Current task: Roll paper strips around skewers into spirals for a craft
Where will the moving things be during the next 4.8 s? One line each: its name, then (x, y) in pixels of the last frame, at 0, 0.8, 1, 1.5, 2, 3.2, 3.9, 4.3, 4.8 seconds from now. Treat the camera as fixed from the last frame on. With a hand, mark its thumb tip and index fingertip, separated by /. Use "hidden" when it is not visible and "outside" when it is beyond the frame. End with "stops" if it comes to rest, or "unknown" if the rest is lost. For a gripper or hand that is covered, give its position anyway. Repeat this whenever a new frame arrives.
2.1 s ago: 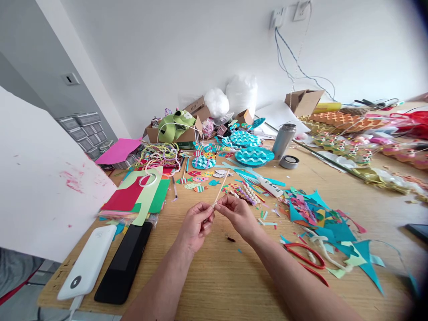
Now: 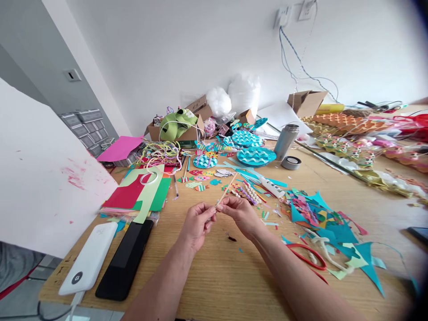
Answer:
wooden skewer: (221, 198) (219, 197) (221, 197) (221, 198) (223, 199) (222, 200) (225, 204) stops
white paper spiral: (215, 210) (215, 207) (216, 206) (217, 208) (217, 210) (219, 211) (218, 219) (218, 223) (220, 226)
left hand: (218, 208)/(213, 214) (219, 206)/(214, 213) (219, 206)/(214, 213) (218, 207)/(215, 214) (220, 208)/(217, 214) (220, 208)/(216, 214) (220, 209)/(223, 213) (223, 211)/(228, 214) (226, 215)/(230, 219)
right hand: (218, 207)/(219, 209) (219, 202)/(217, 209) (218, 201)/(217, 209) (218, 200)/(218, 211) (218, 202)/(221, 213) (218, 202)/(221, 211) (228, 194)/(223, 200) stops

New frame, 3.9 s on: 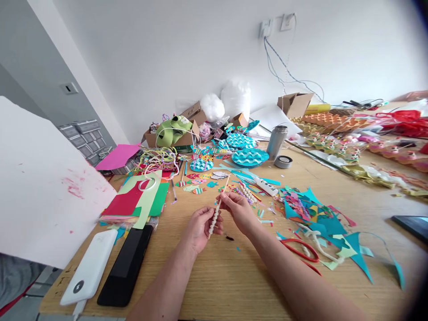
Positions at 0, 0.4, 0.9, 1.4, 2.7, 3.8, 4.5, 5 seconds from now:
wooden skewer: (219, 204) (219, 207) (221, 207) (245, 188) (188, 248) stops
white paper spiral: (215, 219) (215, 223) (217, 225) (211, 223) (212, 209) (216, 211) stops
left hand: (216, 209)/(219, 213) (219, 211)/(224, 213) (222, 214)/(226, 218) (217, 213)/(221, 216) (212, 209)/(213, 211) (217, 222)/(216, 223) (216, 225)/(216, 226) (216, 220)/(217, 220)
right hand: (223, 194)/(218, 200) (222, 194)/(218, 202) (224, 193)/(220, 201) (259, 178)/(252, 184) (216, 200)/(217, 206) (217, 202)/(218, 209) (217, 200)/(219, 207) (215, 201)/(216, 210)

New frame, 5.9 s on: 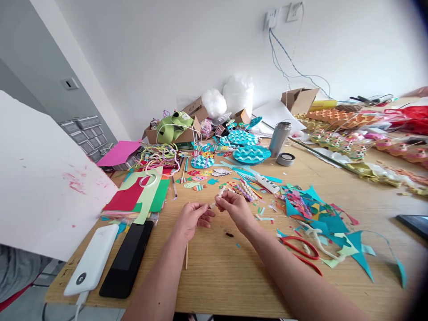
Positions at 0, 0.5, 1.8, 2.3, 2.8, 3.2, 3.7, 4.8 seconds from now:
white paper spiral: (216, 202) (217, 199) (217, 203) (216, 206) (211, 213) (213, 212) (204, 200) (226, 190)
left hand: (212, 205)/(212, 208) (214, 208)/(212, 206) (213, 215)/(213, 213) (215, 209)/(217, 206) (218, 211)/(214, 213) (219, 211)/(215, 213) (207, 201)/(206, 201) (200, 198)/(198, 195)
right hand: (216, 197)/(219, 201) (213, 199)/(216, 206) (218, 194)/(219, 204) (218, 194)/(218, 205) (215, 197)/(216, 205) (217, 195)/(218, 205) (204, 212)/(203, 215) (230, 195)/(229, 198)

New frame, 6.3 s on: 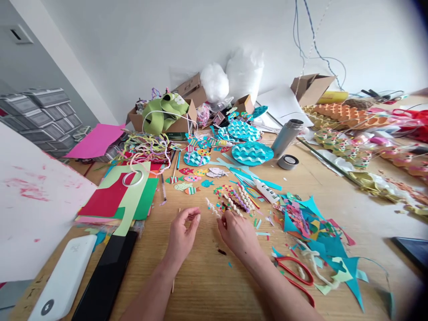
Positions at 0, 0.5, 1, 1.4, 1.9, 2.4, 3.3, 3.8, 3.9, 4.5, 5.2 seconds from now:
white paper spiral: (213, 209) (199, 214) (199, 218) (197, 218) (194, 215) (194, 216) (195, 216) (207, 231) (211, 233) (212, 231) (195, 214)
left hand: (200, 217)/(200, 210) (196, 212)/(198, 212) (199, 214)/(200, 220) (198, 214)/(198, 219) (196, 213)/(197, 214) (203, 219)/(200, 214) (205, 221)/(201, 214) (213, 231)/(214, 235) (215, 234)/(216, 240) (217, 235)/(217, 241) (198, 214)/(199, 212)
right hand: (223, 218)/(224, 224) (211, 225)/(213, 230) (208, 227)/(206, 226) (208, 227)/(205, 230) (204, 232)/(205, 222) (207, 228)/(204, 226) (208, 228)/(203, 228) (210, 223)/(207, 224) (212, 223)/(212, 229) (213, 220)/(216, 229) (200, 235)/(204, 227)

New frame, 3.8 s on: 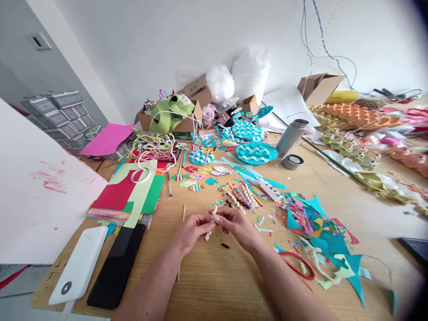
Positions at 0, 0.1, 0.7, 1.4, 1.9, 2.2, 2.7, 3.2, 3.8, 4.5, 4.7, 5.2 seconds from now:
wooden skewer: (181, 241) (181, 241) (181, 241) (181, 241) (181, 241) (181, 241) (181, 241) (181, 241) (181, 241) (181, 241) (181, 241) (179, 250)
white paper spiral: (211, 224) (215, 226) (216, 225) (200, 208) (201, 207) (203, 209) (201, 207) (214, 222) (219, 222) (222, 224) (220, 225) (222, 219)
left hand: (217, 225)/(218, 228) (219, 227)/(220, 233) (221, 228)/(220, 234) (203, 208)/(204, 207) (205, 212)/(205, 208) (207, 215)/(207, 211) (206, 214)/(209, 207) (214, 221)/(221, 220) (215, 221)/(217, 215) (182, 200)/(179, 194) (182, 201)/(179, 194) (190, 218)/(188, 218)
right hand: (215, 216)/(212, 218) (216, 217)/(217, 223) (217, 213)/(220, 223) (205, 228)/(209, 221) (210, 223)/(204, 220) (210, 224)/(203, 224) (220, 211)/(215, 210) (218, 214)/(218, 219) (220, 210)/(222, 218) (219, 210)/(226, 221) (218, 210)/(224, 220) (221, 203)/(226, 213)

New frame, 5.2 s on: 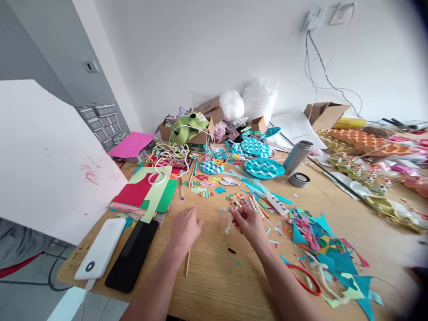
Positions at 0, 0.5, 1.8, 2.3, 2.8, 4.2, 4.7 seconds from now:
wooden skewer: (190, 246) (187, 198) (188, 178) stops
white paper spiral: (230, 223) (224, 228) (226, 238) (228, 239) (275, 204) (232, 228) (232, 228)
blue paper disc with wavy strips: (263, 168) (263, 168) hidden (266, 163) (212, 192) (207, 226) (207, 226)
dark brown paper spiral: (239, 217) (239, 217) (239, 217) (239, 217) (239, 217) (239, 213) (237, 207)
left hand: (201, 220)/(199, 219) (192, 202)/(192, 202) unknown
right hand: (230, 208)/(234, 219) (225, 212)/(230, 224) (227, 225)/(226, 224) (226, 223)/(228, 225) (274, 202)/(271, 211) (244, 220)/(245, 225) (240, 215)/(242, 222)

